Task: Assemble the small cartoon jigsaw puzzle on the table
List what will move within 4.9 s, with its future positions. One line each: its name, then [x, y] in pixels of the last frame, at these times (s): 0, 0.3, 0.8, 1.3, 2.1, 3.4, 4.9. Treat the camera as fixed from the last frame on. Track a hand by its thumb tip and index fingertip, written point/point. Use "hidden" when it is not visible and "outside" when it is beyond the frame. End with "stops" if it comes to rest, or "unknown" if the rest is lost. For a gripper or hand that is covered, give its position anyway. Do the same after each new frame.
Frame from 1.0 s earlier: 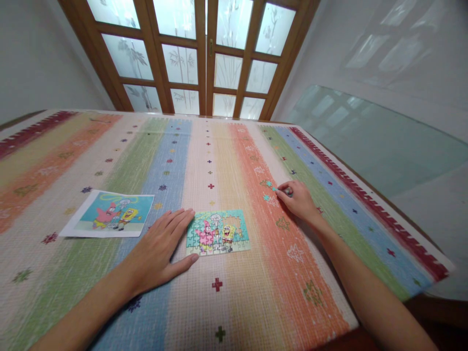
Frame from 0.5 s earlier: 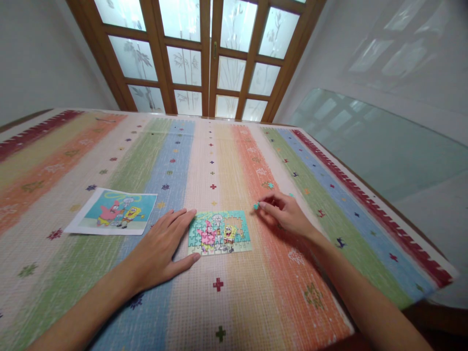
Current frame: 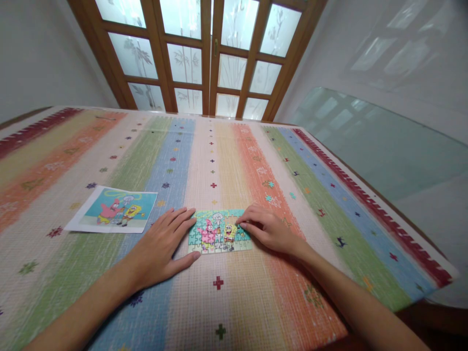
small turquoise jigsaw piece: [268, 199] [268, 199] [268, 199] [268, 199] [268, 199] [267, 198] [255, 203]
right hand: [242, 224]/[238, 228] [243, 224]/[236, 227] [242, 225]/[237, 227] [241, 226]/[237, 219] [244, 218]/[238, 216] [271, 201]/[271, 200] [259, 206]/[256, 205]

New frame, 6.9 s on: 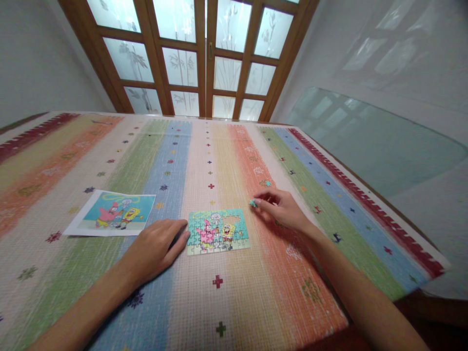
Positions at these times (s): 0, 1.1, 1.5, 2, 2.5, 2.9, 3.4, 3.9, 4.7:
small turquoise jigsaw piece: [253, 203] [229, 218] stops
right hand: [256, 202]/[255, 202] [231, 218]/[232, 220] [232, 219]/[230, 221] [233, 221]/[229, 221] [232, 221]/[228, 219] [232, 221]/[229, 222] [233, 220]/[232, 222] [256, 202]/[253, 201] [257, 203]/[250, 204]

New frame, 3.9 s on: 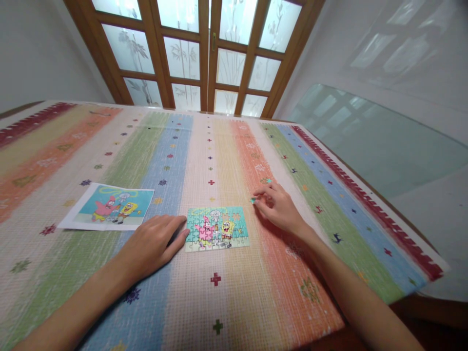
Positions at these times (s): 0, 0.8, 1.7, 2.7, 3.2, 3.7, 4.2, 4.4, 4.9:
small turquoise jigsaw piece: [253, 201] [252, 202] [252, 204] [227, 215] stops
right hand: [257, 200]/[254, 198] [258, 200]/[251, 202] [257, 204]/[252, 204] [228, 212]/[228, 215] [229, 211]/[230, 214] [229, 211]/[230, 215] stops

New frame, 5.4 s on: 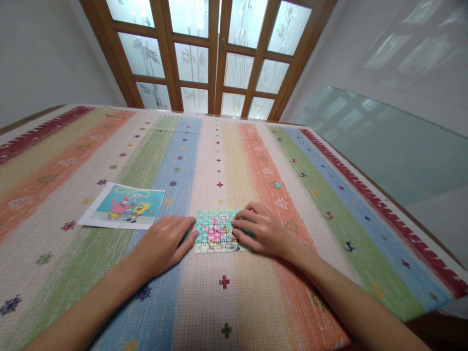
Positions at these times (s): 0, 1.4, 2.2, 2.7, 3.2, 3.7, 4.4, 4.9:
small turquoise jigsaw piece: [276, 184] [277, 184] [275, 186] [272, 189] [272, 191] [256, 205] [245, 217] [245, 219]
right hand: [235, 231]/[234, 230] [279, 191]/[278, 187] [276, 190]/[275, 191] [274, 191]/[273, 191] [273, 190]/[277, 195] [259, 205]/[257, 206] [249, 218]/[246, 221] [247, 220]/[247, 224]

